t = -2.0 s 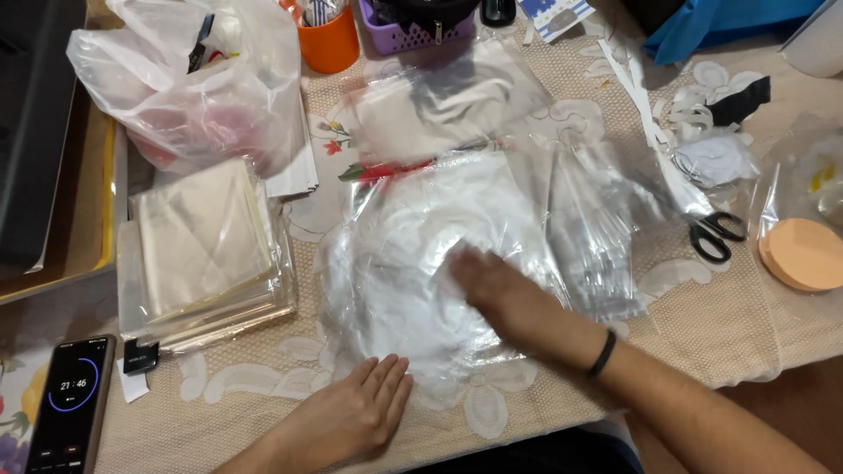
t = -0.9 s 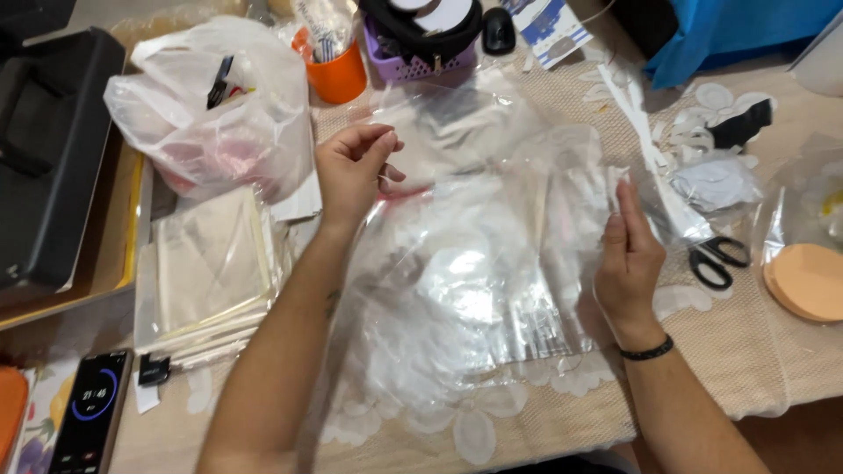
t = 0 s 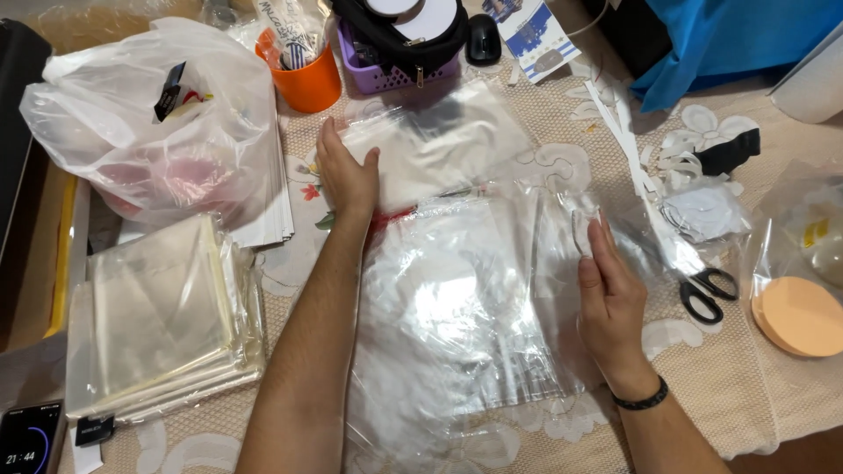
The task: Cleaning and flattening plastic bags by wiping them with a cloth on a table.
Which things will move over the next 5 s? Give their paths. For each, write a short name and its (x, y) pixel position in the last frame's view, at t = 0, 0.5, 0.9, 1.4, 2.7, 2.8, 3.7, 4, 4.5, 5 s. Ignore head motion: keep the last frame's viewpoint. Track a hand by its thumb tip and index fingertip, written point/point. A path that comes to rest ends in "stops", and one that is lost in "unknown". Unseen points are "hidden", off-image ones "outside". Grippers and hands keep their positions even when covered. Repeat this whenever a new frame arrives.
white wiping cloth: (582, 230) (427, 176) (462, 133) (371, 143) (401, 144) (453, 185) (386, 354) (429, 276) (463, 222) (488, 275)
left hand: (375, 151)/(329, 121) (400, 191)/(380, 160) (396, 194)/(376, 160) (393, 199)/(374, 163) (370, 187)/(320, 142) (358, 171)/(304, 137) outside/(388, 437) outside/(391, 437) stops
right hand: (582, 259)/(590, 223) (433, 208)/(422, 174) (463, 162)/(467, 136) (370, 162)/(368, 139) (411, 169)/(397, 137) (476, 213)/(456, 178) (409, 400)/(377, 359) (421, 308)/(435, 253) (460, 242)/(462, 214) (492, 302)/(485, 264)

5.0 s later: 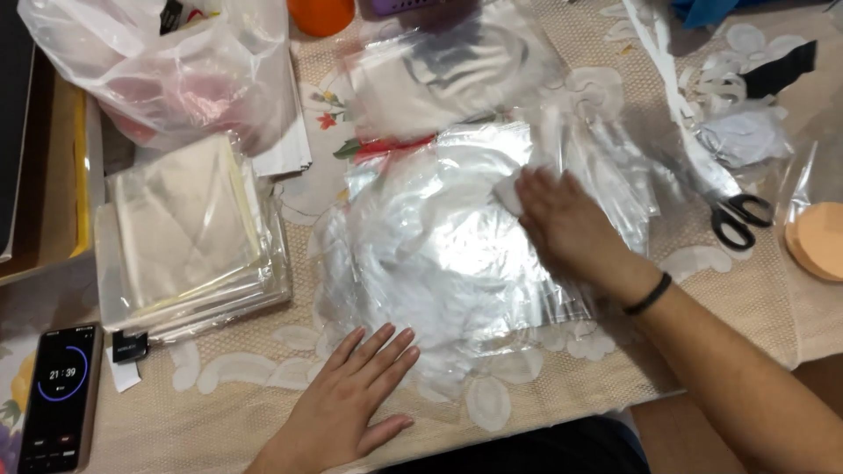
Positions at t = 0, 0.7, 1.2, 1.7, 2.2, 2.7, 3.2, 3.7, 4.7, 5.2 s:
white wiping cloth: (514, 194) (441, 306) (377, 405) (431, 390) (546, 192) (572, 137) (646, 111) (612, 116) (383, 62) (536, 18)
clear plastic bag: (428, 270) (428, 270) (428, 270) (428, 270) (428, 270) (431, 270) (466, 62) (453, 59) stops
left hand: (416, 421)/(421, 350) (529, 233)/(494, 206) (537, 233)/(491, 164) (504, 250)/(479, 166) (392, 410)/(427, 356) (407, 382)/(421, 371) (392, 69)/(390, 73) (399, 90)/(356, 40) (416, 129)/(388, 86) (424, 116)/(385, 83)
right hand: (518, 220)/(510, 183) (425, 278)/(435, 272) (389, 437)/(385, 417) (455, 411)/(424, 368) (575, 206)/(539, 219) (612, 134)/(572, 108) (697, 105)/(669, 77) (643, 139)/(623, 125) (393, 94)/(381, 57) (536, 36)/(539, 7)

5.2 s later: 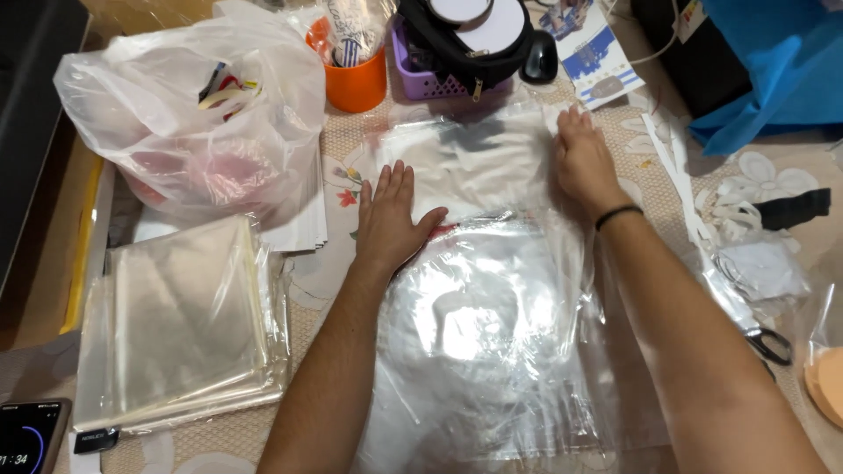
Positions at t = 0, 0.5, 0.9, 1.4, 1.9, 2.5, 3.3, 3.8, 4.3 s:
white wiping cloth: (558, 121) (415, 138) (553, 220) (511, 354) (596, 350) (633, 344) (645, 347) (519, 325) (448, 330)
clear plastic bag: (474, 349) (474, 349) (474, 349) (474, 349) (461, 361) (466, 367) (452, 378) (448, 418) (448, 418)
left hand: (446, 210)/(409, 170) (428, 219)/(380, 150) (390, 146)/(368, 110) outside/(466, 421) (458, 445)/(462, 366) (463, 471)/(474, 363) outside/(450, 431) outside/(464, 472) outside
right hand: (558, 138)/(562, 111) (420, 169)/(402, 144) (574, 253)/(559, 214) (521, 402)/(504, 358) (611, 393)/(596, 356) (656, 375)/(643, 344) (657, 376)/(655, 337) (524, 327)/(497, 324) (470, 329)/(435, 358)

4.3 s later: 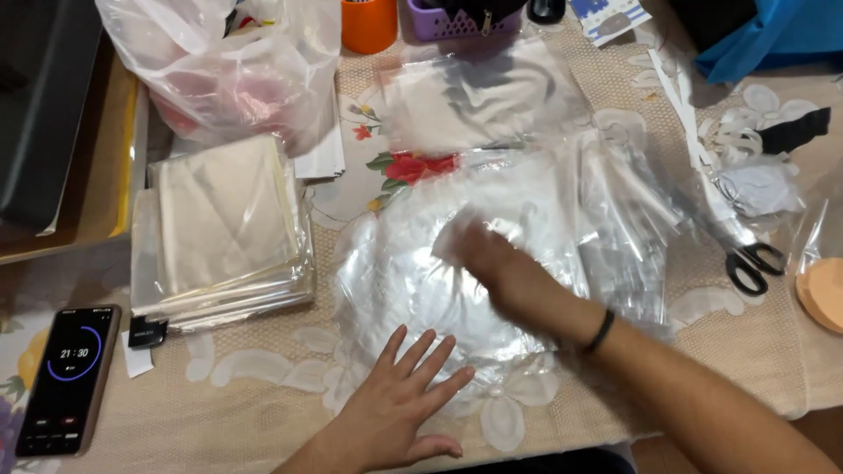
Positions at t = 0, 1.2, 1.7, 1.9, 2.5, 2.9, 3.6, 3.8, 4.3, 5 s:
white wiping cloth: (454, 234) hidden (382, 426) (441, 359) (602, 175) (637, 154) (717, 141) (728, 139) (716, 140) (424, 114)
clear plastic bag: (441, 290) (441, 290) (441, 290) (441, 290) (441, 290) (463, 286) (488, 239) (558, 82) (489, 93) (480, 92)
left hand: (462, 454)/(473, 370) (536, 228)/(503, 214) (524, 253)/(498, 228) (527, 256)/(500, 228) (423, 378)/(462, 335) (429, 389)/(453, 337) (457, 187)/(457, 181) (457, 67)/(453, 61) (422, 103)/(391, 80) (429, 131)/(411, 97)
right hand: (475, 220)/(443, 269) (478, 280)/(438, 251) (406, 440)/(377, 434) (495, 318)/(473, 297) (616, 198)/(604, 172) (639, 188)/(628, 167) (721, 174)/(710, 166) (732, 168)/(726, 152) (716, 169)/(717, 147) (446, 138)/(421, 109)

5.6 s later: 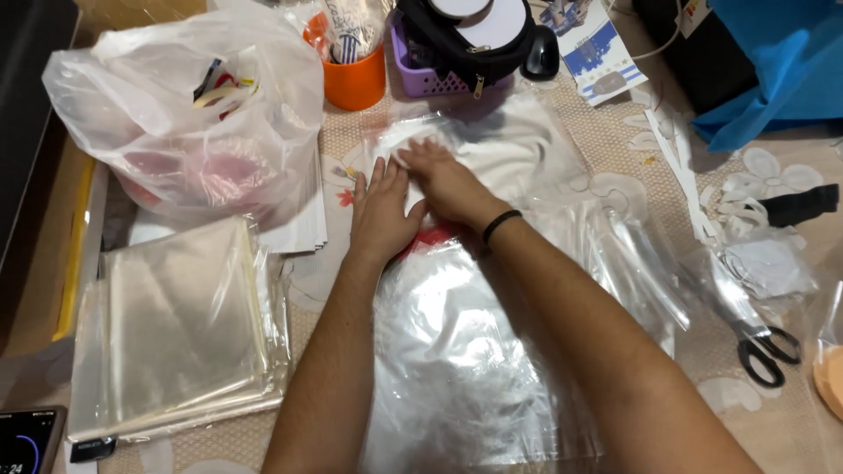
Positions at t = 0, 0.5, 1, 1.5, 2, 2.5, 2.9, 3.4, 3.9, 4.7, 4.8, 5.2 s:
white wiping cloth: (406, 147) (520, 114) (534, 115) (416, 128) (447, 178) (625, 134) (773, 261) (640, 399) (602, 457) (538, 313) (533, 327) (427, 360)
clear plastic bag: (454, 355) (454, 355) (454, 355) (454, 355) (454, 355) (454, 355) (454, 355) (454, 355) (437, 377) (432, 391) stops
left hand: (426, 202)/(407, 161) (430, 198)/(405, 162) (431, 200)/(385, 142) (437, 221)/(361, 139) (413, 199)/(378, 141) (417, 175)/(364, 135) (556, 301)/(512, 272) (447, 444)/(451, 381) (409, 437)/(452, 412) outside outside outside
right hand: (413, 177)/(394, 151) (518, 151)/(499, 121) (540, 139)/(520, 110) (428, 151)/(396, 136) (478, 204)/(446, 178) (631, 156)/(630, 127) (769, 300)/(760, 297) (652, 342)/(642, 336) (581, 454)/(570, 388) (572, 343)/(544, 312) (571, 340)/(543, 291) (434, 403)/(404, 378)

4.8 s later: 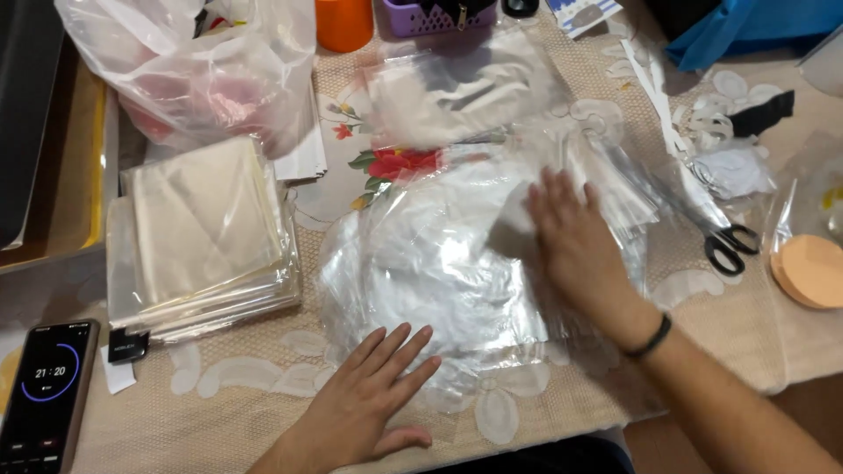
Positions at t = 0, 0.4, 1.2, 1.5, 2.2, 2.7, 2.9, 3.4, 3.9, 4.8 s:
white wiping cloth: (520, 224) (426, 253) hidden hidden (512, 365) (631, 216) (750, 180) (786, 207) (534, 96) (399, 80)
clear plastic bag: (432, 276) (432, 276) (432, 276) (432, 276) (432, 276) (445, 275) (473, 278) (502, 84) (471, 82) (464, 81)
left hand: (435, 442)/(440, 358) (433, 440)/(437, 356) (523, 232)/(506, 217) (519, 247)/(497, 230) (460, 306)/(459, 313) (414, 348)/(461, 325) (464, 255)/(469, 251) (419, 69)/(421, 70) (426, 112)/(412, 89) (428, 135)/(410, 94)
right hand: (555, 233)/(528, 189) (434, 287)/(406, 272) (407, 285)/(400, 263) (384, 372)/(379, 382) (543, 386)/(499, 353) (650, 237)/(621, 210) (778, 188)/(761, 181) (820, 220)/(807, 207) (530, 104)/(521, 85) (414, 109)/(397, 78)

